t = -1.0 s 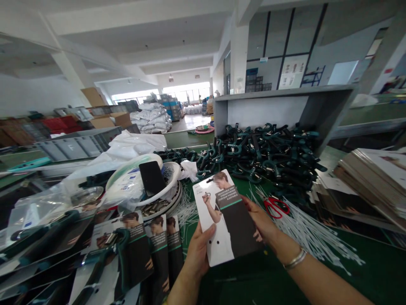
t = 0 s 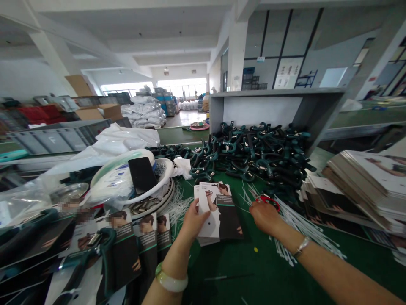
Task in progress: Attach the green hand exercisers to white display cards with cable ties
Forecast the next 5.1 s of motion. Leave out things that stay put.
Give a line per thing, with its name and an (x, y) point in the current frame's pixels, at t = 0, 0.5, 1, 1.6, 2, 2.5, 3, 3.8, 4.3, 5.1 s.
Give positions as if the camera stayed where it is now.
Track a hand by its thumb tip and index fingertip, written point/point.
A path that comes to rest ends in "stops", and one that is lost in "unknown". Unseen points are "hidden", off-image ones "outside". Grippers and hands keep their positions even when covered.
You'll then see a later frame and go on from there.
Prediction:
white printed display card: (219, 211) (219, 212) (213, 205) (210, 209) (210, 206) (222, 205) (231, 202) (229, 202) (217, 211) (219, 209)
white cable tie: hidden (246, 222) (231, 221) (222, 204) (216, 219) (225, 216) (235, 212) (236, 206) (219, 218) (221, 220)
left hand: (213, 212)/(204, 198) (211, 215)/(202, 209) (208, 217)/(200, 210) (205, 216)/(198, 211) (200, 211)/(204, 214) (216, 217)/(214, 209) (235, 204)/(232, 209) (234, 206)/(233, 213) (219, 215)/(215, 217) (207, 221)/(202, 207)
right hand: (257, 215)/(254, 216) (236, 207)/(240, 211) (224, 219)/(228, 222) (233, 217)/(230, 223) (223, 218)/(218, 218) (229, 230)/(225, 215) (240, 216)/(237, 208) (241, 217)/(237, 208) (228, 229)/(219, 222) (277, 160)/(270, 158)

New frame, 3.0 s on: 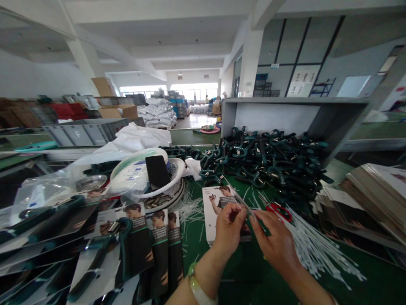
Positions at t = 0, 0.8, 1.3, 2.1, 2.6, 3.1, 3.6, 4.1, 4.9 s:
white printed display card: (244, 206) (240, 205) (228, 213) stops
white cable tie: (246, 216) (247, 210) (229, 221) (231, 223) (231, 223) (231, 223) hidden hidden hidden
green hand exerciser: hidden hidden hidden hidden (276, 153) (224, 207) (223, 208) (227, 209) (227, 209)
left hand: (248, 207)/(244, 213) (247, 210)/(245, 217) (230, 218)/(226, 219) (216, 223)/(211, 209) (218, 226)/(213, 209) (217, 226)/(208, 206) (212, 205)/(207, 194) (229, 198)/(232, 199) (228, 202)/(230, 202)
right hand: (253, 220)/(249, 212) (253, 222)/(249, 213) (238, 232)/(230, 225) (290, 168)/(282, 167) (276, 158)/(274, 153) (235, 203)/(233, 202) (233, 216)/(228, 209) (230, 205)/(229, 209) (229, 206)/(230, 210)

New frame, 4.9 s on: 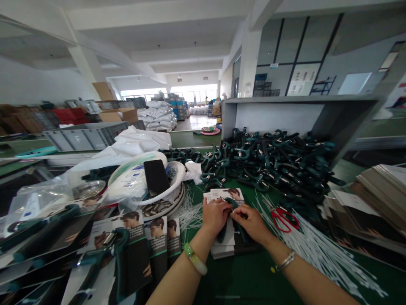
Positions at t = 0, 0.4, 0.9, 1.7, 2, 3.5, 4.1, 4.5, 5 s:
left hand: (230, 209)/(233, 208) (230, 208)/(233, 208) (230, 208)/(233, 209) (231, 208)/(233, 209) (231, 207)/(234, 207) (211, 227)/(208, 225) (212, 229)/(217, 226) stops
right hand: (232, 213)/(233, 217) (232, 213)/(233, 218) (233, 213)/(233, 217) (231, 210)/(229, 208) (228, 211)/(225, 210) (233, 244)/(228, 246) (225, 228)/(223, 229) stops

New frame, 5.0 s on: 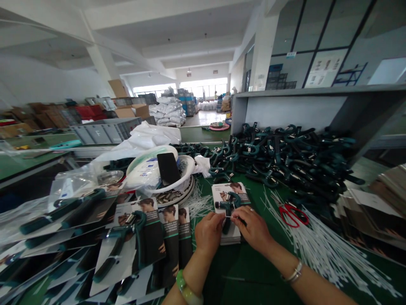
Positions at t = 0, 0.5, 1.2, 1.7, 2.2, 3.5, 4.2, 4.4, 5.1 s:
white printed display card: (233, 210) (233, 210) (233, 210) (237, 210) (240, 209) stops
white cable tie: (229, 217) (229, 217) (232, 217) (240, 212) (228, 218) hidden hidden hidden hidden
red-handled scissors: (291, 213) (291, 213) (291, 213) (291, 213) (291, 213) (287, 213) (297, 218) (271, 223) (253, 208)
left hand: (220, 218)/(225, 216) (220, 218)/(225, 216) (228, 219)/(231, 216) (232, 221)/(235, 216) (219, 218)/(219, 216) (227, 212)/(224, 212) (239, 211)/(239, 212) (239, 213)/(239, 214) (239, 208)/(239, 211)
right hand: (233, 217)/(232, 220) (232, 217)/(232, 220) (233, 219)/(231, 217) (247, 207)/(244, 210) (236, 220)/(236, 226) (293, 210)/(295, 211) (304, 214)/(297, 209) (277, 219)/(265, 207) (259, 212)/(251, 203)

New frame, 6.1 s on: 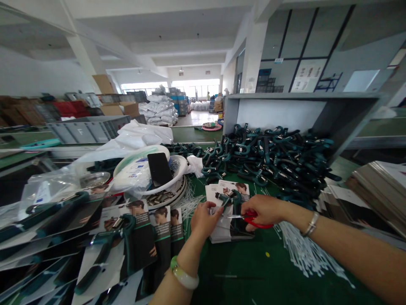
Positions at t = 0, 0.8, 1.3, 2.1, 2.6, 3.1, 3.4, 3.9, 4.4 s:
white printed display card: (233, 209) (232, 209) (225, 211) (160, 222) (102, 233) stops
green hand exerciser: (230, 203) (229, 205) (220, 207) (158, 217) (101, 226) stops
red-handled scissors: (248, 218) (239, 210) (268, 202) (267, 194) (268, 196) (276, 200) stops
white printed display card: hidden hidden (237, 222) (237, 222) (235, 214) (231, 214) (230, 212) (232, 225) (227, 213)
white cable tie: hidden hidden hidden hidden hidden hidden (283, 218) (249, 234) (240, 222)
left hand: (220, 207)/(214, 206) (222, 210)/(218, 212) (205, 214)/(205, 209) unknown
right hand: (250, 230)/(246, 218) (240, 227)/(236, 216) (265, 207)/(260, 200) (275, 199)/(271, 200) (270, 205)/(271, 204) (283, 222)/(281, 224) (289, 226)/(283, 222) (277, 247)/(265, 242) (264, 237)/(254, 235)

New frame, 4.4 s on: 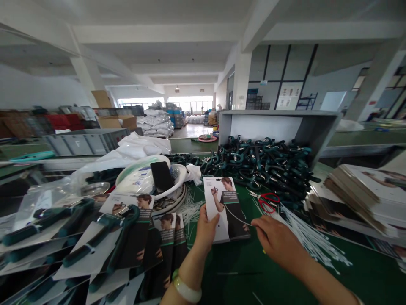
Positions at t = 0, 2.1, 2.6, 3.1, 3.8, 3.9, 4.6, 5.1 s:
white printed display card: (226, 208) (245, 221) (241, 220) (228, 212) (217, 212) (213, 211) (213, 211) (240, 209)
white cable tie: (237, 218) hidden hidden (217, 215) (219, 196) (217, 202) (213, 205) hidden
left hand: (219, 213)/(212, 204) (233, 219)/(235, 214) (227, 217)/(228, 206) (218, 217)/(219, 213) (213, 214)/(214, 210) (211, 215)/(213, 209) (211, 216)/(211, 213) (224, 214)/(224, 211)

